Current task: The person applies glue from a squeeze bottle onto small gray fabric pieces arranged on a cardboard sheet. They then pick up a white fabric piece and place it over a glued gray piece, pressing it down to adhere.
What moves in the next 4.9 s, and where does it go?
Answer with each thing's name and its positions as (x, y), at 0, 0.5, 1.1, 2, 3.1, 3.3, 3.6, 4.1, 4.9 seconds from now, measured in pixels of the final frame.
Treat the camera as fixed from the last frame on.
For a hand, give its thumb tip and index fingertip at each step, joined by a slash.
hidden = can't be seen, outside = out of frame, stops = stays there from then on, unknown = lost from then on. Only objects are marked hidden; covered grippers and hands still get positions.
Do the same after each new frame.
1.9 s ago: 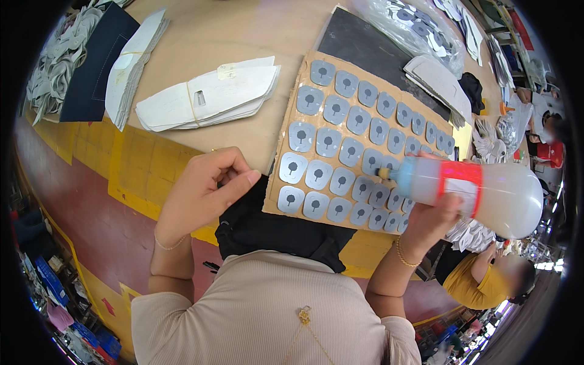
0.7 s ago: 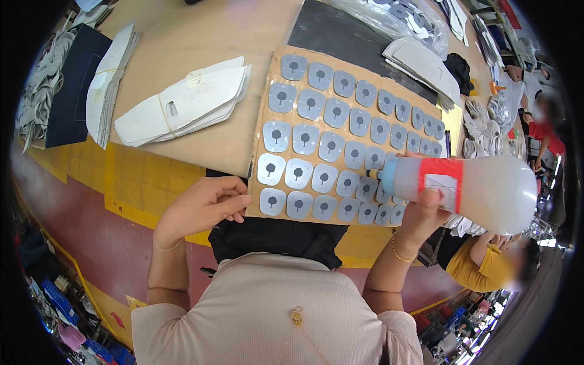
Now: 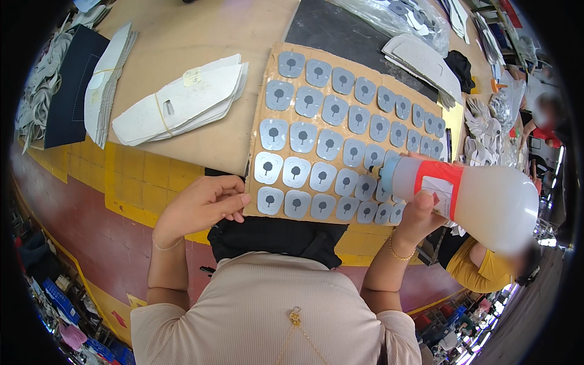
translucent glue squeeze bottle with red label and blue cap: (454, 193) (475, 216) (442, 180) (433, 151) (463, 166) (474, 181) (449, 189) (471, 208) (463, 189)
left hand: (249, 196)/(243, 206) (244, 194)/(242, 204) (247, 189)/(242, 201) (248, 190)/(246, 200) (247, 190)/(244, 201) (244, 186)/(243, 196) (243, 183)/(242, 195) (241, 182)/(242, 195) (234, 177)/(237, 185)
right hand: (415, 186)/(451, 158) (478, 230)/(489, 168) (403, 172)/(440, 150) (380, 146)/(411, 131) (449, 178)/(448, 140) (464, 182)/(470, 157) (416, 188)/(449, 163) (463, 212)/(473, 177) (435, 182)/(459, 164)

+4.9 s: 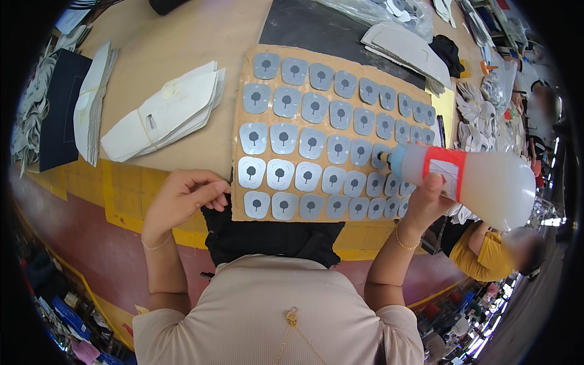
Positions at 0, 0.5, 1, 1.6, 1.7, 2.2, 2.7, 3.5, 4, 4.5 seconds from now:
translucent glue squeeze bottle with red label and blue cap: (458, 178) (503, 197) (448, 168) (469, 157) (475, 166) (473, 162) (431, 131) (450, 157) (425, 146) (473, 167)
left hand: (222, 183)/(226, 191) (218, 172)/(224, 182) unknown
right hand: (427, 173)/(452, 151) (518, 220)/(503, 169) (410, 162)/(436, 146) (460, 160)/(462, 136) (467, 169)/(473, 140) (446, 162)/(473, 138) (381, 139)/(407, 115) (437, 163)/(446, 134) (385, 157)/(413, 125) (450, 161)/(470, 148)

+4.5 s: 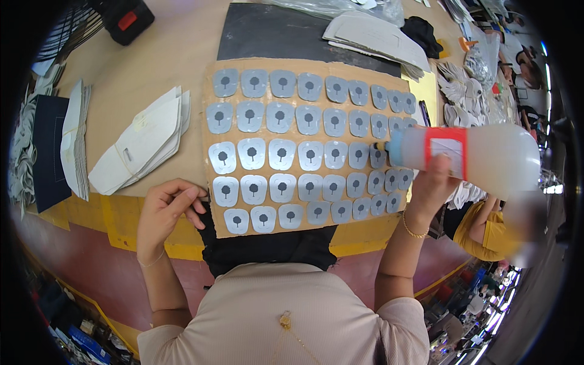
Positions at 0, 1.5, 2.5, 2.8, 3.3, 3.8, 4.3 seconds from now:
translucent glue squeeze bottle with red label and blue cap: (460, 154) (448, 169) (434, 187) (452, 177) (462, 191) (461, 197) (459, 191)
right hand: (433, 151)/(455, 133) (427, 168)/(440, 149) (402, 191)/(433, 154) (455, 190)/(435, 148) (478, 205)/(452, 166) (475, 214)/(452, 173) (461, 203)/(446, 162)

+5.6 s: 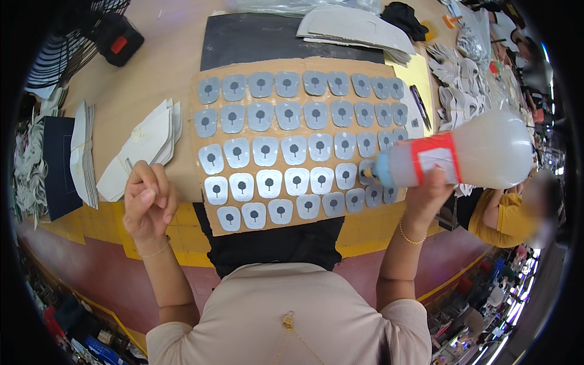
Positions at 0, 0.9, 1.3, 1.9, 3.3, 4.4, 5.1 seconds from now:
translucent glue squeeze bottle with red label and blue cap: (449, 158) (445, 165) (421, 164) (427, 206) (413, 174) (430, 183) (425, 171)
right hand: (432, 166)/(440, 135) (416, 176)/(437, 145) (380, 175)/(409, 147) (394, 217)/(427, 173) (374, 191)/(407, 144) (411, 203)/(424, 147) (385, 194)/(418, 139)

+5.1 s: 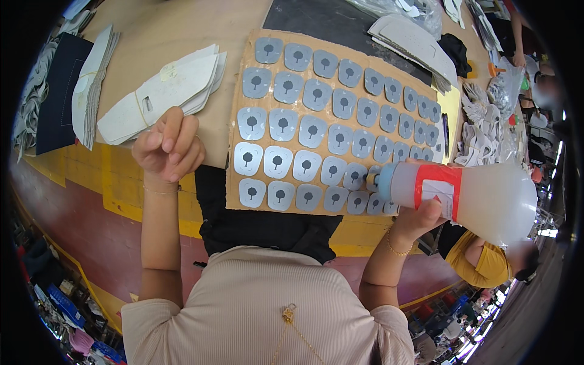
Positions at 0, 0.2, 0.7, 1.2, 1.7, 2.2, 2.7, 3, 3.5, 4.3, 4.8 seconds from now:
translucent glue squeeze bottle with red label and blue cap: (453, 193) (441, 186) (464, 195) (422, 178) (433, 177) (405, 178) (370, 170) (389, 155) (326, 154) (360, 206) (332, 226)
left hand: (153, 137)/(163, 146) (155, 138)/(164, 146) (156, 137)/(163, 146) (155, 139)/(165, 148) (155, 140)/(165, 149) (157, 143)/(167, 152) (163, 146)/(170, 154) (163, 148)/(172, 155) stops
right hand: (420, 204)/(449, 163) (405, 190)/(448, 159) (452, 207)/(458, 155) (381, 187)/(425, 144) (412, 193)/(428, 138) (367, 197)/(401, 130) (317, 197)/(377, 124) (345, 186)/(390, 108) (273, 190)/(336, 103) (310, 243)/(361, 160) (296, 266)/(340, 172)

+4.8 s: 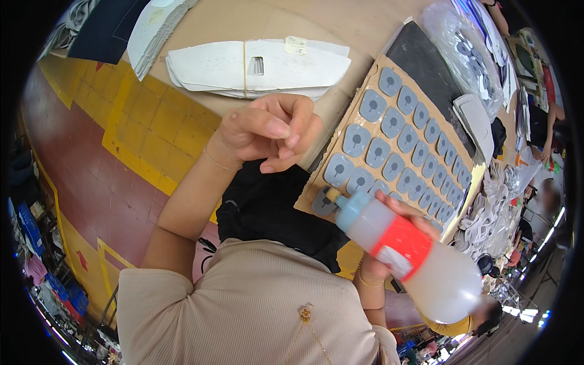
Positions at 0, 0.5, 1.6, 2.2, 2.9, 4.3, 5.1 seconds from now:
translucent glue squeeze bottle with red label and blue cap: (409, 253) (412, 260) (437, 275) (425, 267) (434, 274) (435, 265) (427, 269)
left hand: (279, 128)/(282, 140) (274, 130)/(280, 137) (269, 124)/(272, 133) (269, 121)/(272, 130) stops
right hand: (374, 279)/(420, 213) (368, 268)/(424, 231) (416, 287)/(445, 249) (411, 279)/(438, 245) (425, 278)/(441, 253) (420, 269)/(442, 241) (400, 278)/(434, 244)

